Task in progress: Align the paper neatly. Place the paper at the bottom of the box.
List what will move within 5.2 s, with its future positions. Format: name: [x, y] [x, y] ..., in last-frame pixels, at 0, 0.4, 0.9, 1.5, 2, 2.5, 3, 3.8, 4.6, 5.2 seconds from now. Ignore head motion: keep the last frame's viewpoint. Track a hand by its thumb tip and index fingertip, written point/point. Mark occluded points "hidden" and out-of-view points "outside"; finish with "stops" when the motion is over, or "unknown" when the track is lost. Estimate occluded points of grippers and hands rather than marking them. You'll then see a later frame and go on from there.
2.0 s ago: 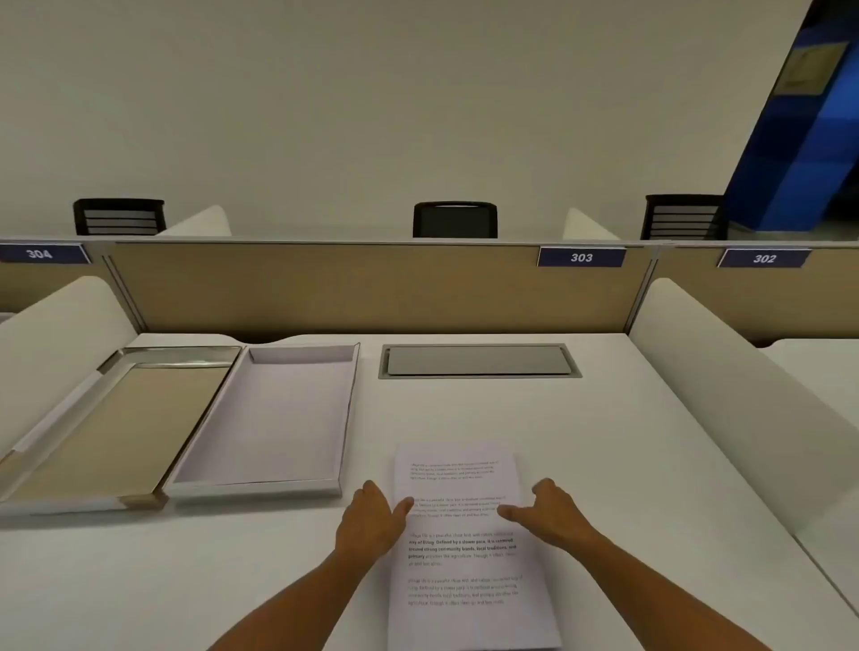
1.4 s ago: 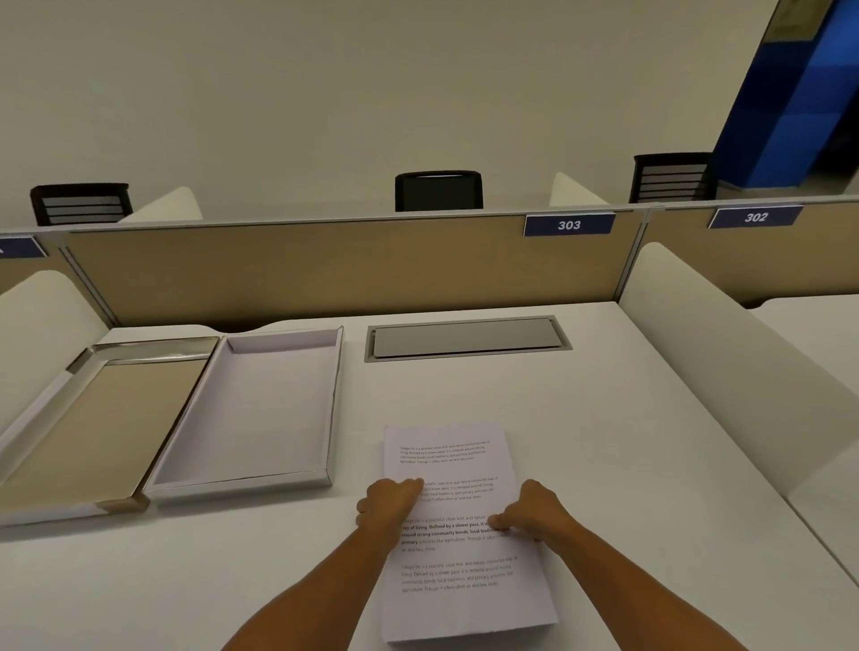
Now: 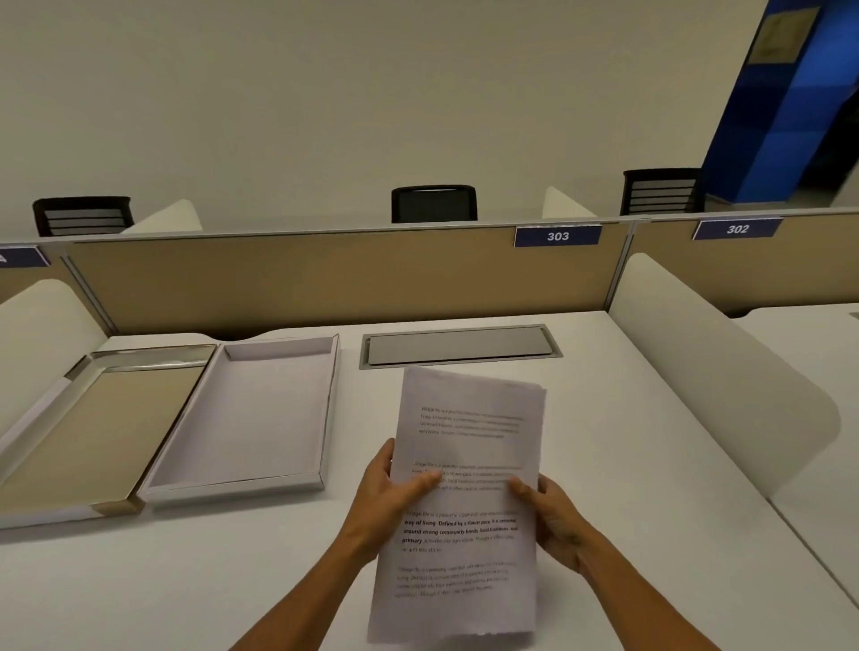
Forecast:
stack of printed paper: [464, 497] [455, 476] [451, 479] [449, 475] [447, 475] [447, 480] [404, 454] [266, 399] [275, 411] [273, 411]
left hand: [439, 475]/[423, 446] [416, 455]/[402, 428] [408, 475]/[391, 440] [399, 465]/[386, 430] [397, 473]/[382, 440] [397, 487]/[382, 453] [354, 459]/[343, 443] [221, 394]/[215, 392] [232, 404]/[222, 406] [228, 393]/[221, 403]
right hand: [504, 481]/[497, 470] [493, 467]/[490, 449] [490, 483]/[488, 461] [493, 471]/[497, 443] [499, 473]/[497, 441] [505, 487]/[499, 473] [453, 439]/[452, 438] [300, 373]/[305, 383] [303, 391]/[309, 395] [289, 401]/[322, 390]

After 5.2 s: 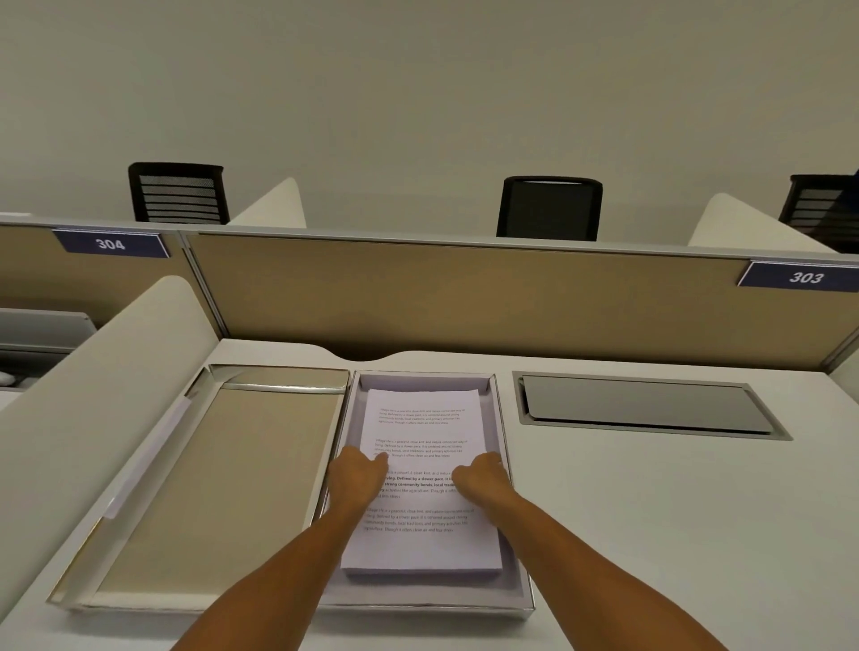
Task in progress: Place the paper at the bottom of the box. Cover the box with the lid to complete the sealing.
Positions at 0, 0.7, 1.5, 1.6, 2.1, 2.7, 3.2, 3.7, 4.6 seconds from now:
gold-trimmed box lid: [224, 477] [224, 477] [224, 477] [231, 482] [232, 481] [229, 455] [303, 423] [361, 444] [417, 460]
left hand: [386, 454]/[373, 463] [353, 457]/[341, 451] [194, 580]/[115, 584] [189, 597]/[99, 603] [176, 597]/[123, 596] [219, 545]/[142, 537] [305, 540]/[231, 512] [374, 604]/[338, 527] [332, 493]/[327, 503]
right hand: [459, 473]/[490, 456] [439, 487]/[467, 443] [382, 513]/[401, 458] [378, 516]/[399, 461] [379, 519]/[401, 462] [363, 495]/[388, 435] [319, 406]/[317, 404] [412, 398]/[428, 405] [486, 478]/[509, 459]

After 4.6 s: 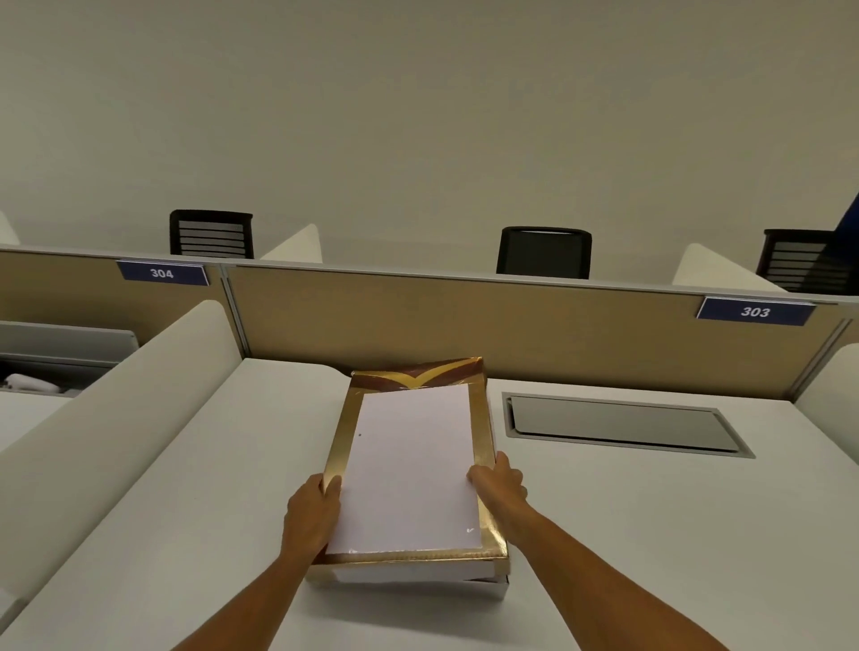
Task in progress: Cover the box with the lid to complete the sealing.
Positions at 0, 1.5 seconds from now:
gold-trimmed box lid: [412, 464] [419, 484]
left hand: [337, 480]/[332, 491] [407, 473]/[387, 447]
right hand: [469, 471]/[491, 459] [431, 485]/[454, 445]

